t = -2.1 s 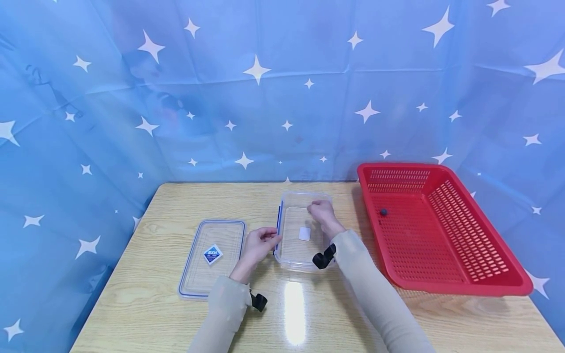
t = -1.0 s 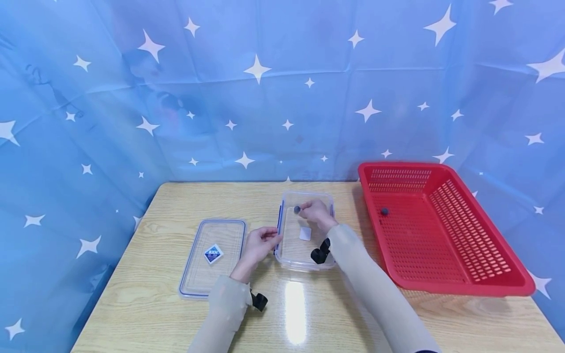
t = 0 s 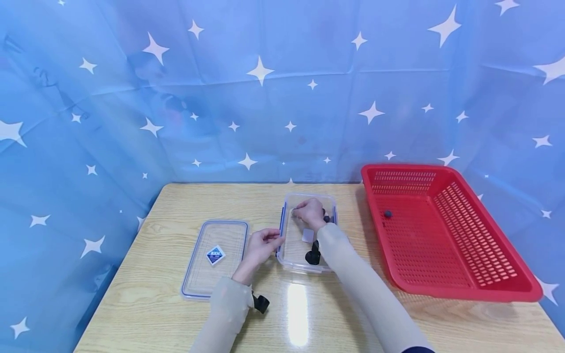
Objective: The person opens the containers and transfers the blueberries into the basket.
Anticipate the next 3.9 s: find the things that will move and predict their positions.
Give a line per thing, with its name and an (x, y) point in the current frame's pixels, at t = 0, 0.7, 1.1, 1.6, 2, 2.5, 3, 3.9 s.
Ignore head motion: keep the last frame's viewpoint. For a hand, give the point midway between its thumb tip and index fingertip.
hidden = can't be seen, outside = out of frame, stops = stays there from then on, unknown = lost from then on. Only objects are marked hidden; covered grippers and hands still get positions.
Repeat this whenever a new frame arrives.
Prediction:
blueberry: (294, 214) (293, 214) (292, 209) (297, 200) (306, 195) (323, 193) (353, 189) (409, 194)
right hand: (301, 211) (300, 214) (299, 210) (304, 200) (314, 195) (333, 192) (361, 189) (420, 196)

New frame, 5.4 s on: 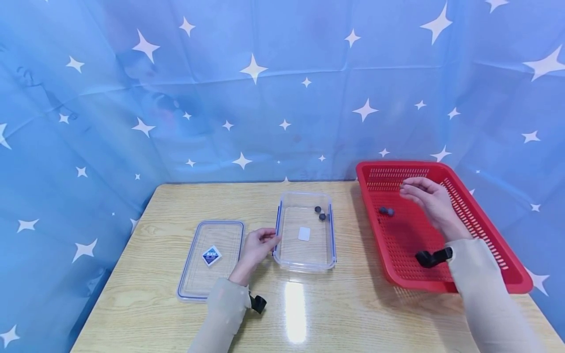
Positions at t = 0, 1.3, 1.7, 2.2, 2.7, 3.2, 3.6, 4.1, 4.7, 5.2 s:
blueberry: (318, 209) (318, 209) (318, 209) (315, 208) (312, 208) (309, 208) (301, 208) (291, 207) (286, 210) (286, 206)
right hand: (413, 184) (339, 176) (327, 181) (321, 196) (322, 203) (316, 206) (309, 206) (300, 206) (290, 212) (293, 208)

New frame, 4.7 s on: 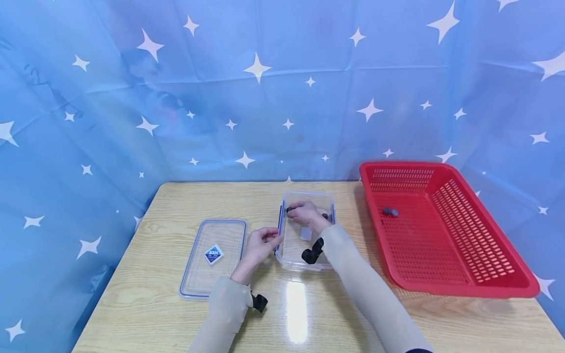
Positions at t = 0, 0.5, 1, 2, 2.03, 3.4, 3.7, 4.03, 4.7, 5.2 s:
blueberry: (289, 210) (289, 206) (298, 193) (347, 175) (350, 175) (424, 194) (425, 197) (425, 200) (402, 216) (385, 227)
right hand: (293, 212) (296, 207) (304, 193) (355, 173) (357, 173) (434, 190) (436, 194) (435, 197) (435, 196) (420, 190)

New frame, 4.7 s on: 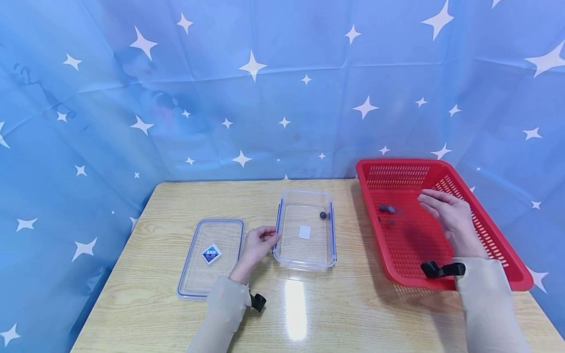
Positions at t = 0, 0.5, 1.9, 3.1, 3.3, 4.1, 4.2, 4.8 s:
blueberry: (398, 213) (382, 224) stops
blueberry: (323, 215) (323, 215) (323, 215) (322, 214) (322, 211) (315, 207) (315, 207) (307, 205)
right hand: (431, 193) (416, 187) (332, 212) (322, 216) (322, 213) (320, 209) (319, 208) (315, 203)

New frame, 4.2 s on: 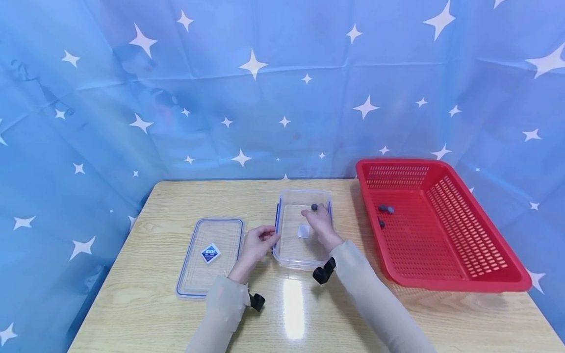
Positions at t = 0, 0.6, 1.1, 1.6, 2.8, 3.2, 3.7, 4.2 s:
blueberry: (314, 207) (306, 205) (306, 205) (301, 206) (287, 206) (285, 211) (285, 212) (294, 199)
right hand: (319, 208) (315, 203) (315, 201) (309, 205) (295, 206) (293, 210) (293, 212) (302, 198)

